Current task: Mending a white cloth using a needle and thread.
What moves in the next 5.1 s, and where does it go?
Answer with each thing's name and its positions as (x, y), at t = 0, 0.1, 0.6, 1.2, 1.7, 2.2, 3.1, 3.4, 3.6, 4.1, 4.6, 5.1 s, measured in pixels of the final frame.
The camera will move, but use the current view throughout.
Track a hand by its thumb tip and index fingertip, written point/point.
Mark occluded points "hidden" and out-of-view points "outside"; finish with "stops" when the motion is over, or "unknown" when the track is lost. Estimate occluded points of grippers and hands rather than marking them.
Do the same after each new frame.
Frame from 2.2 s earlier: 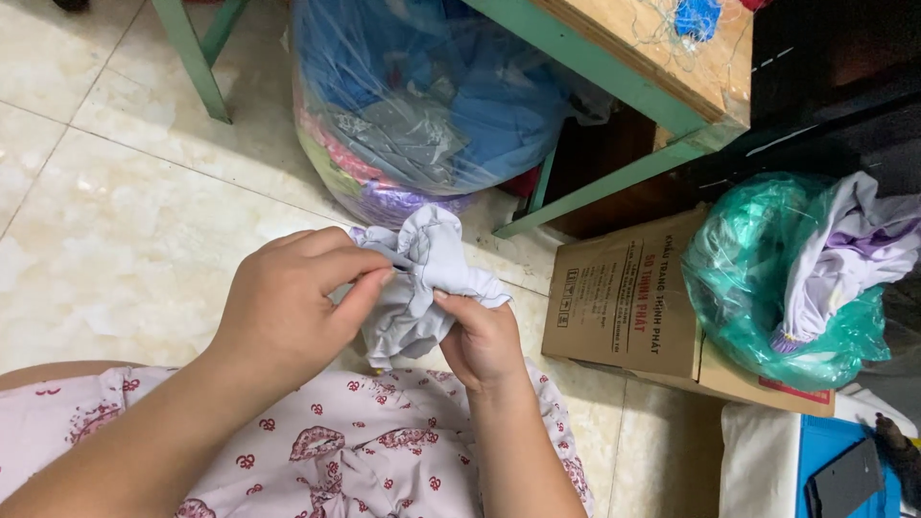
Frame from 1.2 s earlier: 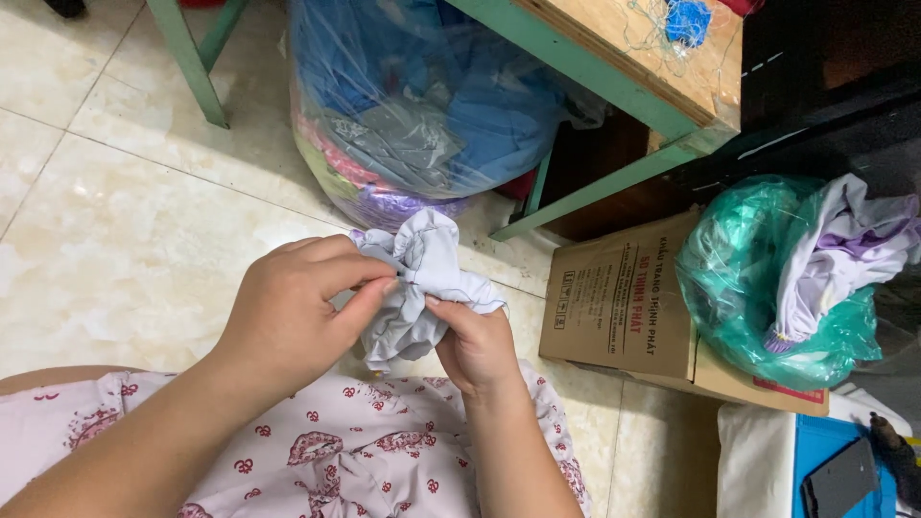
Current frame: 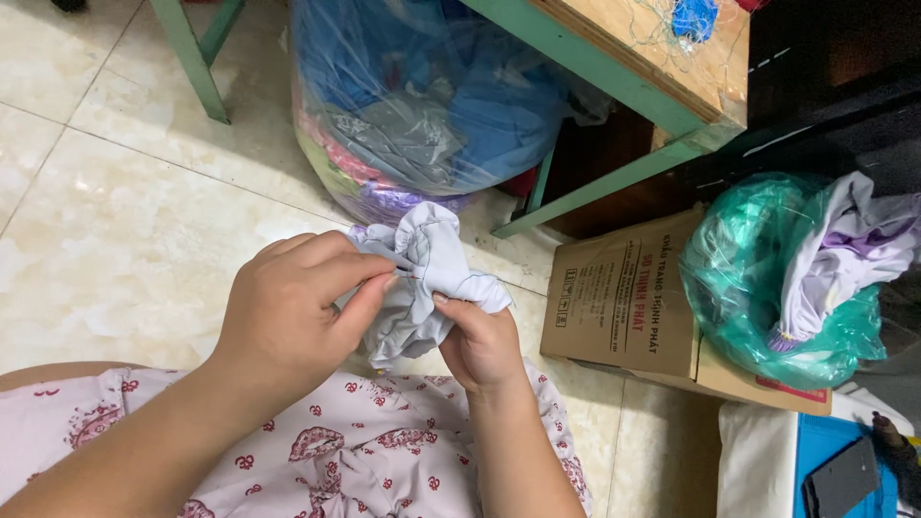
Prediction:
white cloth: (423, 282) (423, 282) (423, 276) (422, 282) (421, 281) (422, 283) (411, 265) (388, 304) (388, 309) (398, 279) (424, 284) (428, 284)
white-handled needle tool: hidden hidden hidden hidden hidden hidden hidden hidden (350, 257) (332, 261) (372, 275) (394, 284)
left hand: (381, 278)/(393, 271) (385, 277)/(396, 271) (398, 304)/(406, 304) (395, 293)/(404, 287) (377, 277)/(383, 275) (375, 284)/(383, 279) (401, 349)/(408, 355) (390, 254)/(400, 276) (393, 281)/(396, 282) (377, 258)/(373, 228) (384, 282)/(396, 270) (389, 290)/(397, 271)
right hand: (433, 298)/(428, 262) (432, 300)/(426, 266) (434, 300)/(432, 268) (429, 305)/(428, 268) (429, 304)/(424, 267) (427, 306)/(423, 281) (436, 295)/(423, 262) (423, 304)/(378, 272) (424, 305)/(385, 266) (409, 287)/(403, 257) (443, 289)/(437, 253) (445, 283)/(440, 247)

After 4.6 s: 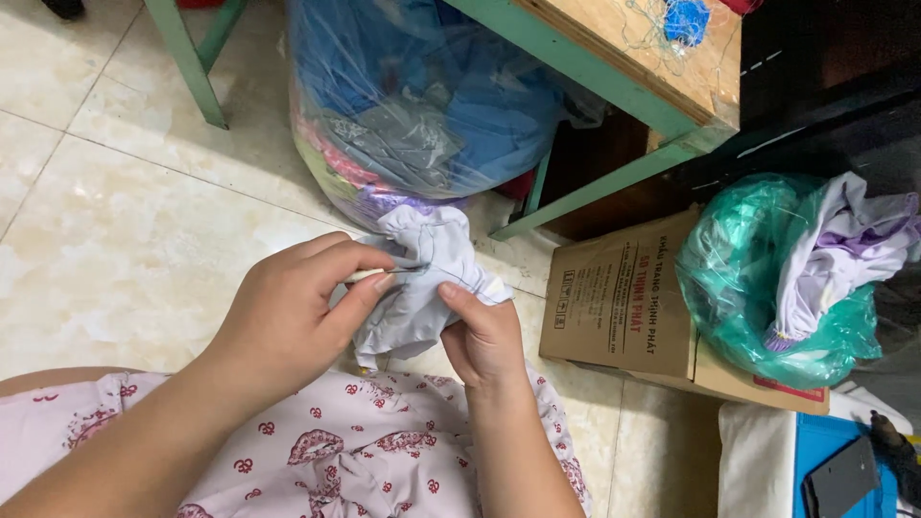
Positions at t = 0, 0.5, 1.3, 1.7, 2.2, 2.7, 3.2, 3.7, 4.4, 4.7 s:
white-handled needle tool: (371, 273) (393, 282) (394, 277) (396, 281) (360, 355) (393, 279) (393, 281) (392, 281) (390, 282) hidden
left hand: (383, 280)/(395, 268) (389, 287)/(396, 269) (382, 280)/(390, 266) (385, 279)/(393, 271) (419, 348)/(423, 348) (381, 283)/(387, 271) (383, 287)/(393, 276) (391, 311)/(408, 309) (377, 288)/(384, 276) (389, 303)/(407, 296)

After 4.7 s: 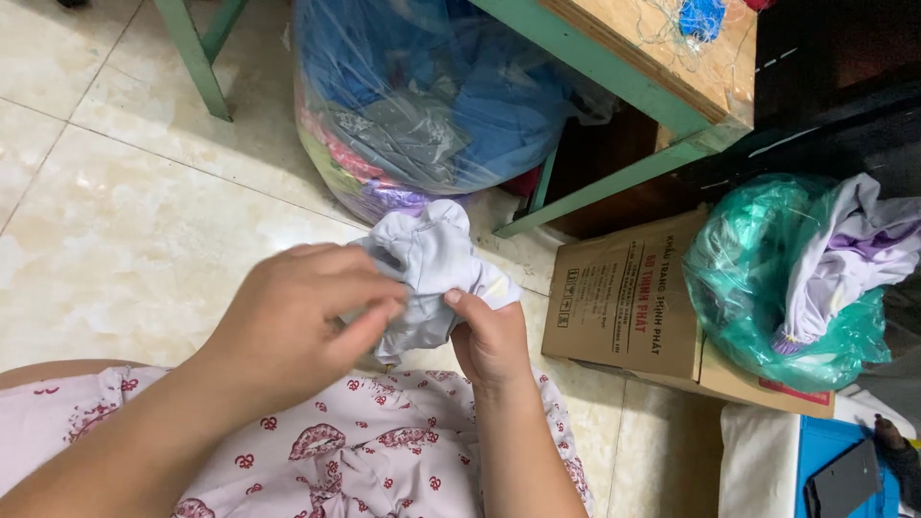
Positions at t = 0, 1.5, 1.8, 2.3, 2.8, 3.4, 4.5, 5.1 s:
white cloth: (433, 273) (423, 284) (408, 314) (406, 286) (430, 288) (431, 287) (419, 279) (431, 288)
white-handled needle tool: hidden (359, 283) (353, 283) (342, 283) (369, 284) (402, 285) (333, 366) (403, 284)
left hand: (390, 303)/(408, 296) (398, 294)/(407, 283) (406, 283)/(402, 293) (387, 269)/(393, 257) (389, 291)/(402, 283) (388, 287)/(394, 277) (397, 384)/(416, 385) (392, 284)/(400, 279)
right hand: (447, 292)/(447, 264) (453, 288)/(436, 252) (427, 317)/(411, 283) (403, 297)/(392, 257) (453, 278)/(452, 240) (448, 289)/(450, 244) (444, 285)/(452, 241) (445, 288)/(448, 248)

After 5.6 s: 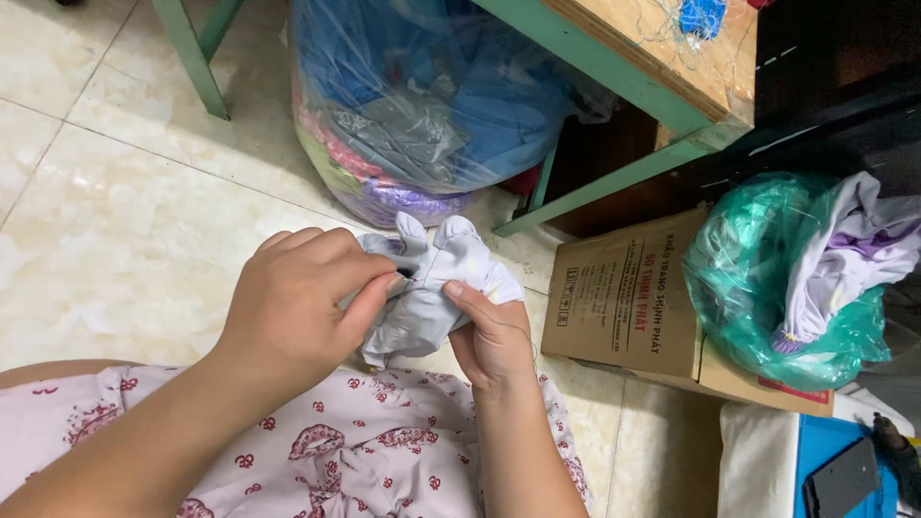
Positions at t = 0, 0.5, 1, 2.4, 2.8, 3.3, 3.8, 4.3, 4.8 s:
white-handled needle tool: (403, 279) hidden hidden (351, 378) (399, 277) stops
left hand: (389, 278)/(392, 278) (394, 292)/(404, 289) (395, 288)/(404, 282) (420, 390)/(433, 392) (385, 281)/(390, 277) (388, 284)/(391, 278) (405, 307)/(410, 307) (391, 294)/(398, 288) (383, 279)/(389, 272)

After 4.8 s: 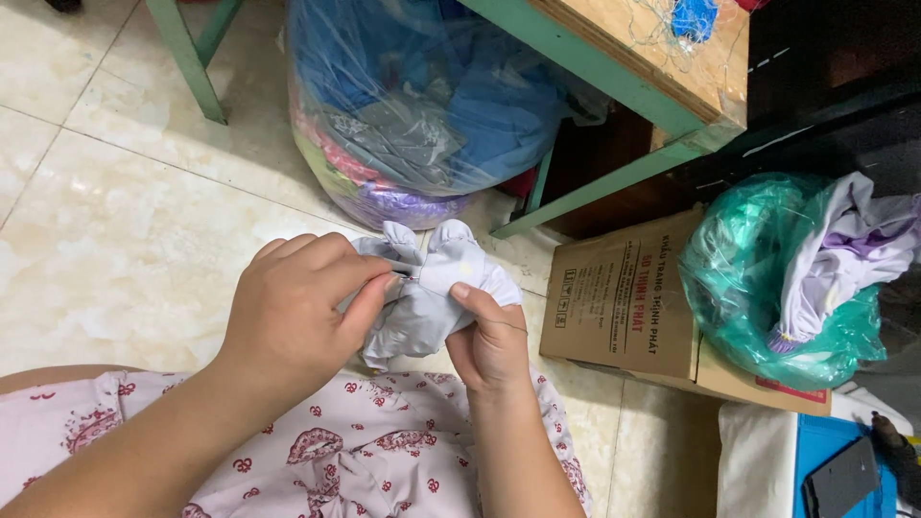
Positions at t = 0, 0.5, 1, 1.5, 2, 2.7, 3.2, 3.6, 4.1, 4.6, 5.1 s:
white cloth: (429, 291) (429, 291) (427, 290) (425, 291) (409, 283) (415, 291) (423, 292) (421, 290) (420, 291) (412, 283) (425, 288)
white-handled needle tool: (399, 275) hidden hidden hidden (346, 399) (341, 294) (404, 286) (394, 286) (370, 322) (332, 378) (399, 282)
left hand: (382, 281)/(388, 274) (404, 295)/(406, 292) (383, 281)/(388, 277) (395, 291)/(402, 288) (411, 433)/(421, 424) (390, 278)/(395, 280) (386, 292)/(393, 285) (381, 289)/(382, 284) (386, 296)/(393, 291) (400, 399)/(415, 405) (384, 286)/(387, 275)
right hand: (453, 287)/(449, 250) (451, 286)/(448, 254) (458, 289)/(452, 254) (448, 293)/(443, 251) (452, 285)/(443, 255) (407, 314)/(399, 250) (440, 292)/(433, 249) (433, 292)/(432, 247) (425, 295)/(427, 251) (432, 285)/(436, 235) (440, 288)/(447, 241)

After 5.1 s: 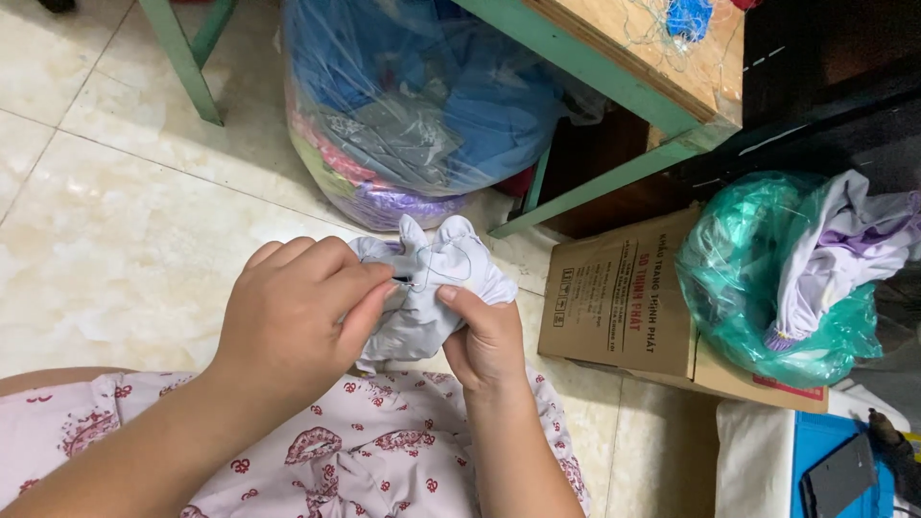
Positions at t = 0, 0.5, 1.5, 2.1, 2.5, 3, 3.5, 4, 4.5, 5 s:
white-handled needle tool: (399, 283) (400, 285) (400, 275) (404, 284) (403, 281) (346, 381) (403, 279) stops
left hand: (384, 288)/(387, 276) (386, 290)/(390, 275) (385, 279)/(389, 273) (392, 287)/(396, 278) (388, 285)/(392, 276) (418, 376)/(428, 382) (386, 282)/(393, 272) (390, 286)/(394, 276) (393, 290)/(399, 287) (386, 280)/(391, 274)

